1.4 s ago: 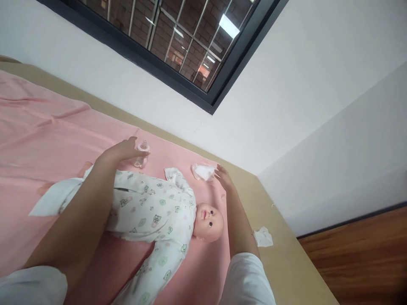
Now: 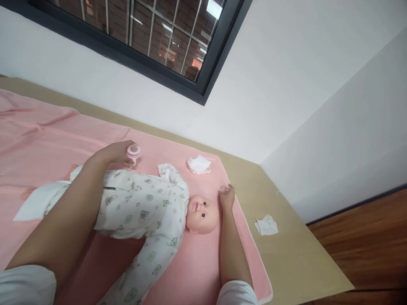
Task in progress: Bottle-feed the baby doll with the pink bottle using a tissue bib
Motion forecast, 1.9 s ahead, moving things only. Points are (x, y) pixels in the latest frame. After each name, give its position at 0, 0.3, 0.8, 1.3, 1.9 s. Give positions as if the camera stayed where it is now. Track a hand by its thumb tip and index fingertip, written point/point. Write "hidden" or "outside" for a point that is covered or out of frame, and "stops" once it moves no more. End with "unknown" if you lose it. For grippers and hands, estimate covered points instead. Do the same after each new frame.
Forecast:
pink baby bottle: (132, 156) (129, 154) (129, 155) (131, 142) (184, 189)
clear bottle cap: (225, 190) (225, 190) (225, 191) (226, 188) (222, 172)
left hand: (132, 161)/(136, 150) (134, 157)/(132, 148) (133, 159)/(131, 148) (139, 147)/(132, 134) (184, 196)/(192, 159)
right hand: (220, 190)/(229, 183) (222, 190)/(229, 184) (222, 190)/(229, 184) (223, 183)/(231, 178) (220, 177)/(226, 160)

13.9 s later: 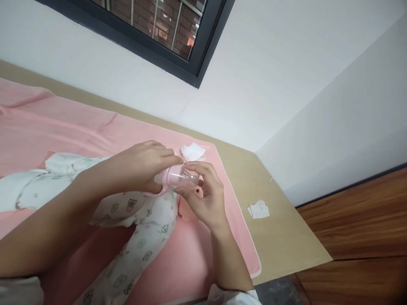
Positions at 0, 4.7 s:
pink baby bottle: (170, 178) (123, 139)
clear bottle cap: (189, 180) (209, 176)
left hand: (157, 178)/(175, 171) (123, 127)/(111, 105)
right hand: (175, 188)/(183, 167) (210, 174)/(214, 163)

